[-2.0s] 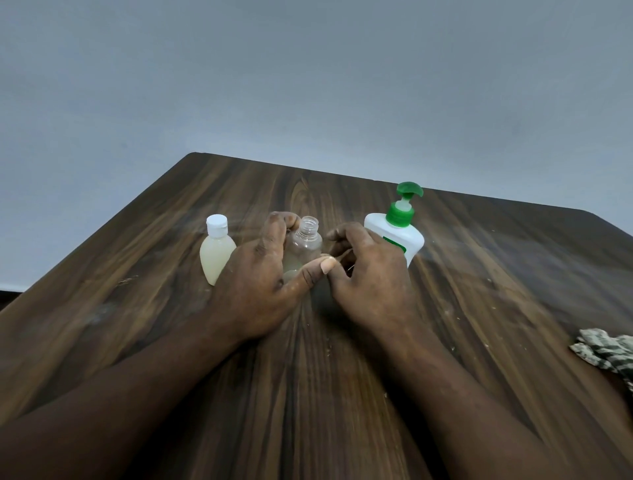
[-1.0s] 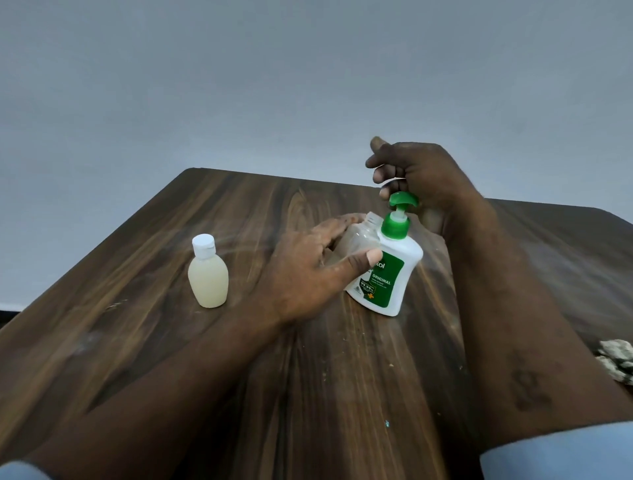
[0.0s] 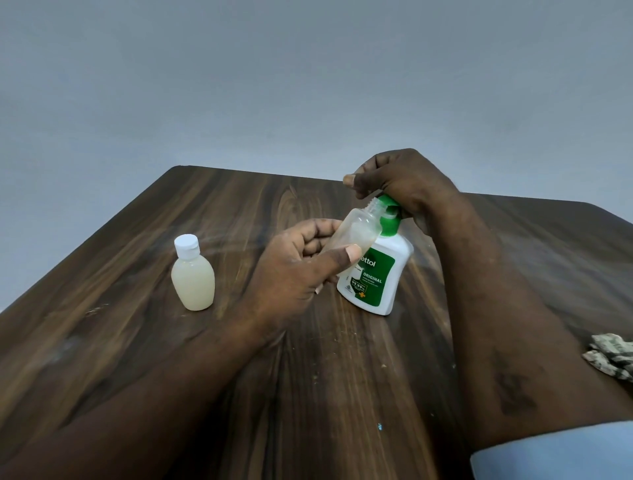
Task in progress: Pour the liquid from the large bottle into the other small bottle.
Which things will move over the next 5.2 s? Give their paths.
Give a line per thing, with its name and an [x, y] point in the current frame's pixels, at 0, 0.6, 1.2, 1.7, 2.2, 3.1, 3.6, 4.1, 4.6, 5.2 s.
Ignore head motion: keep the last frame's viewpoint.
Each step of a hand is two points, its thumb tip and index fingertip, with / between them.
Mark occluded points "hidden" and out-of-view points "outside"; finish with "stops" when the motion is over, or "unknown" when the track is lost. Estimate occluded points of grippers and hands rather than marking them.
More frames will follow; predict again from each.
small clear uncapped bottle: [354, 235] [349, 237] [346, 238] [345, 237] [345, 238] [344, 241] stops
left hand: [352, 250]/[350, 231] [336, 242]/[353, 247] [329, 237]/[355, 250] [328, 234]/[358, 247] [327, 235]/[357, 243] [327, 237]/[352, 243] [329, 245]/[350, 242] [329, 245]/[351, 242] [331, 243]/[355, 240] [330, 244]/[356, 238]
right hand: [346, 184]/[361, 185] [337, 177]/[359, 184] [335, 181]/[358, 187] [332, 176]/[352, 185] [333, 173]/[354, 191] [330, 177]/[354, 197] [330, 180]/[353, 196] [330, 181]/[349, 196] [329, 178]/[351, 193] [330, 176]/[353, 192]

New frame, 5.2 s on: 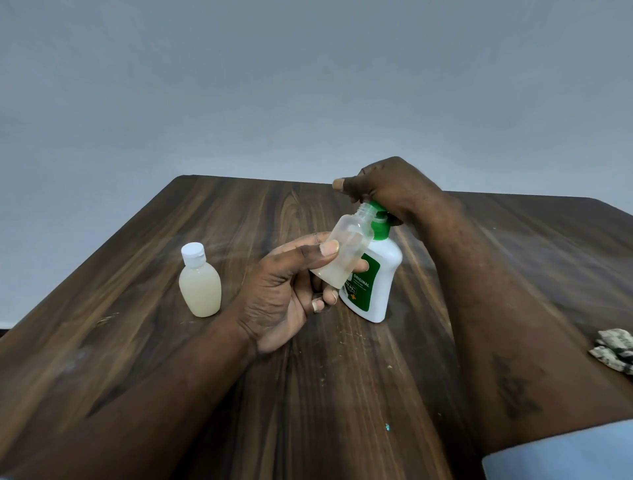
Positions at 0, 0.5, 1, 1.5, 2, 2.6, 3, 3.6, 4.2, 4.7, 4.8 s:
left hand: [333, 248]/[357, 241] [332, 246]/[356, 242] [332, 246]/[358, 240] [332, 245]/[355, 239] [332, 245]/[356, 240] [330, 245]/[354, 235] [329, 246]/[353, 240] [328, 248]/[352, 239] [325, 245]/[348, 239] stops

